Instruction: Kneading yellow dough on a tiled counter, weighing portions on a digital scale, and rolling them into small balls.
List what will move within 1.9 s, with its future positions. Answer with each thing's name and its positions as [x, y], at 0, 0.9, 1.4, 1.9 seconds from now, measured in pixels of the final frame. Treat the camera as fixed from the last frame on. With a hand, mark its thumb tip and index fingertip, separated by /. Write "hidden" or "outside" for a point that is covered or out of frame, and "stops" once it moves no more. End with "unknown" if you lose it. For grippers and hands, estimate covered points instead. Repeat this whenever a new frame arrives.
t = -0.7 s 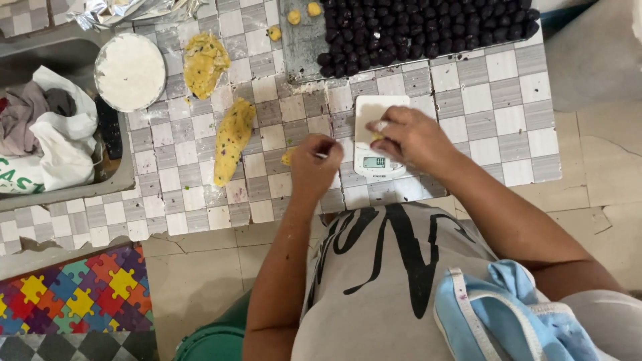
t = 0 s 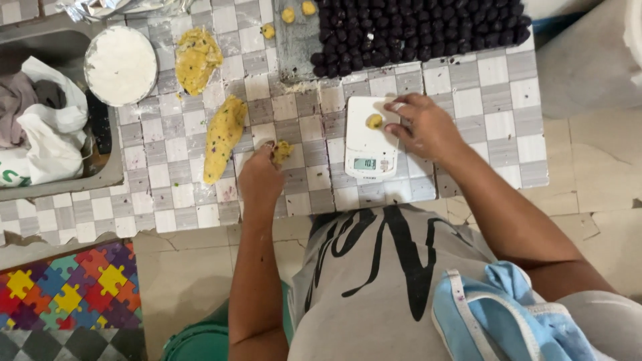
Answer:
small yellow dough portion: [374, 121] [313, 141] [370, 114] hidden
ragged yellow dough piece: [282, 151] [271, 145] [264, 142] [275, 144]
left hand: [276, 165]/[273, 151] [285, 152]/[282, 150] [261, 152]/[268, 136] [264, 121]/[269, 105]
right hand: [390, 128]/[387, 109] [310, 150]/[313, 143] [388, 132]/[398, 118] [351, 136]/[354, 125]

